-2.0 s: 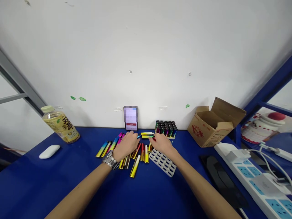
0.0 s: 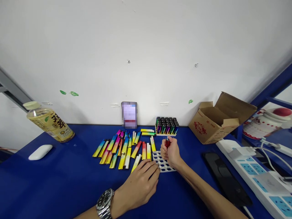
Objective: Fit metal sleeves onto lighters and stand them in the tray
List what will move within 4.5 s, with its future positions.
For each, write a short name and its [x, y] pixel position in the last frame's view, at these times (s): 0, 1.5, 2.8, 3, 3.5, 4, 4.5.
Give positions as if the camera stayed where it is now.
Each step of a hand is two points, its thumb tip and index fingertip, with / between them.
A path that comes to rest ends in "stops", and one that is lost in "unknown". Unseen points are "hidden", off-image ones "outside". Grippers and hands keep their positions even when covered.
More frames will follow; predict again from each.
red and gold lighter: [167, 144] [156, 149] stops
silver and gold lighter: [153, 144] [153, 144] [167, 143] [168, 140] [167, 139] [160, 149] [158, 151]
left hand: [157, 180]/[163, 171] [156, 182]/[163, 172] [156, 181]/[160, 176] [155, 181]/[160, 176] [156, 180]/[161, 170] [156, 179]/[160, 169] [157, 179]/[160, 167]
right hand: [167, 134]/[168, 148] [161, 135]/[154, 142] [164, 136]/[170, 144] [163, 138]/[169, 145] [164, 139]/[164, 138] [157, 148]/[158, 151] [157, 147]/[161, 155]

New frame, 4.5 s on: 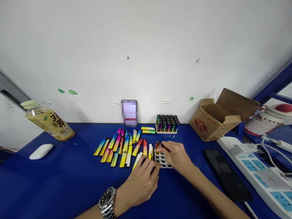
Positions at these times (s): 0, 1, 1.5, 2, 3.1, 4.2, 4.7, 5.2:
silver and gold lighter: [159, 148] [152, 142] stops
silver and gold lighter: [137, 161] [137, 150] [143, 142] [137, 139] [144, 140] [153, 151] [152, 148] [152, 148]
silver and gold lighter: [151, 151] [151, 151] [149, 153] [163, 165] [163, 157] [170, 149] [165, 153] [174, 154]
left hand: [158, 176]/[162, 165] [141, 153]/[139, 153] [146, 139]/[146, 142] [142, 136]/[140, 149] [146, 141]/[144, 148] [157, 155]/[154, 158] [154, 153]/[155, 147] [146, 148]/[147, 152]
right hand: [158, 145]/[163, 152] [150, 164]/[150, 161] [152, 162]/[152, 165] [172, 167]/[170, 170] [170, 152]/[170, 157] [177, 144]/[173, 145] [160, 158]/[164, 163] [172, 144]/[173, 161]

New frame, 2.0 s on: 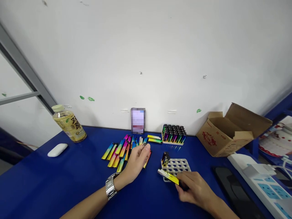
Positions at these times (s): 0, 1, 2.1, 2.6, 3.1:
silver and gold lighter: [145, 147] [150, 149] [159, 160] [159, 157] [159, 157]
silver and gold lighter: [168, 176] [169, 168] [176, 160] [172, 164] [181, 166]
left hand: [150, 144]/[146, 157] [152, 149]/[151, 157] [163, 165]/[160, 168] [161, 163]/[161, 156] [153, 156]/[154, 161]
right hand: [178, 181]/[176, 183] [176, 164]/[176, 169] [183, 156]/[179, 156] [166, 169]/[170, 175] [178, 155]/[180, 174]

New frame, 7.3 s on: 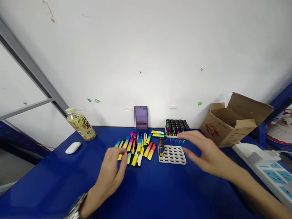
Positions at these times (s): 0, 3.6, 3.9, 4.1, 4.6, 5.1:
green and gold lighter: [158, 136] [160, 133] [172, 132] [173, 129] [172, 132] [177, 138]
right hand: [186, 148]/[178, 137] [165, 138]/[162, 133] [169, 134]/[169, 136] [170, 131]/[169, 132] [171, 130]/[171, 130] [175, 129]/[176, 141]

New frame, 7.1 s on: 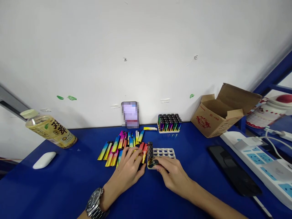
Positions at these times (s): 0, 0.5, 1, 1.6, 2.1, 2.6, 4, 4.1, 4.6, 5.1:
silver and gold lighter: [150, 128] [150, 128] [152, 136] [168, 134] [170, 136] [171, 135] [171, 134] [171, 134] [163, 143] [160, 145]
red and gold lighter: [141, 147] [141, 147] [140, 150] [130, 146] [140, 128] [143, 134] [142, 133] [142, 131] [142, 127] [142, 127]
left hand: [143, 161]/[145, 157] [137, 165]/[141, 163] [138, 162]/[140, 161] [136, 146]/[136, 147] [147, 125]/[143, 131] [149, 129]/[142, 137] [148, 130]/[144, 137] [147, 128]/[144, 135] [146, 127]/[146, 129] [145, 126]/[147, 128]
right hand: [155, 164]/[150, 167] [156, 134]/[155, 134] [154, 141]/[155, 138] [170, 127]/[167, 129] [166, 129]/[171, 142] [164, 133]/[172, 142] unknown

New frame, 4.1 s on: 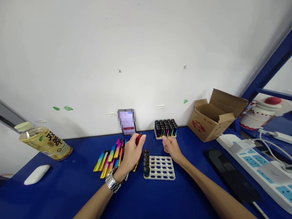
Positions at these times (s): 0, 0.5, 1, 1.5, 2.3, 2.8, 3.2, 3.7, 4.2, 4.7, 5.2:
white perforated tray: [159, 168] [159, 168] [159, 168] [159, 168] [155, 160] [155, 156] stops
silver and gold lighter: [167, 141] [157, 151] [154, 154] [152, 155] [149, 147] [149, 147] [149, 147] [149, 147] [149, 147] hidden hidden
red and gold lighter: [138, 139] [138, 134] [138, 134] [136, 135] [135, 140] [151, 139] [155, 143] [149, 149] [149, 149] hidden hidden
red and gold lighter: [136, 166] [136, 166] [136, 166] [136, 166] [136, 166] [136, 166] [136, 166] [139, 155] [143, 151] [151, 143] [151, 136]
blue and gold lighter: hidden hidden hidden hidden hidden hidden hidden hidden [130, 150] [151, 143] [166, 142]
left hand: [144, 136]/[141, 143] [142, 134]/[142, 136] [141, 134]/[144, 135] [140, 134]/[140, 139] [141, 136]/[137, 145] [149, 143]/[154, 136] [132, 142]/[133, 148] [135, 156]/[133, 159] [130, 150]/[126, 154] [153, 148]/[146, 150] [150, 137]/[152, 140]
right hand: [163, 135]/[164, 146] [155, 145]/[157, 147] [153, 148]/[155, 150] [150, 158]/[150, 154] [161, 175]/[153, 151] [155, 141]/[152, 139] [159, 140]/[157, 141] [150, 147]/[151, 151] [154, 143]/[156, 150] [154, 140]/[149, 145] [165, 132]/[166, 145]

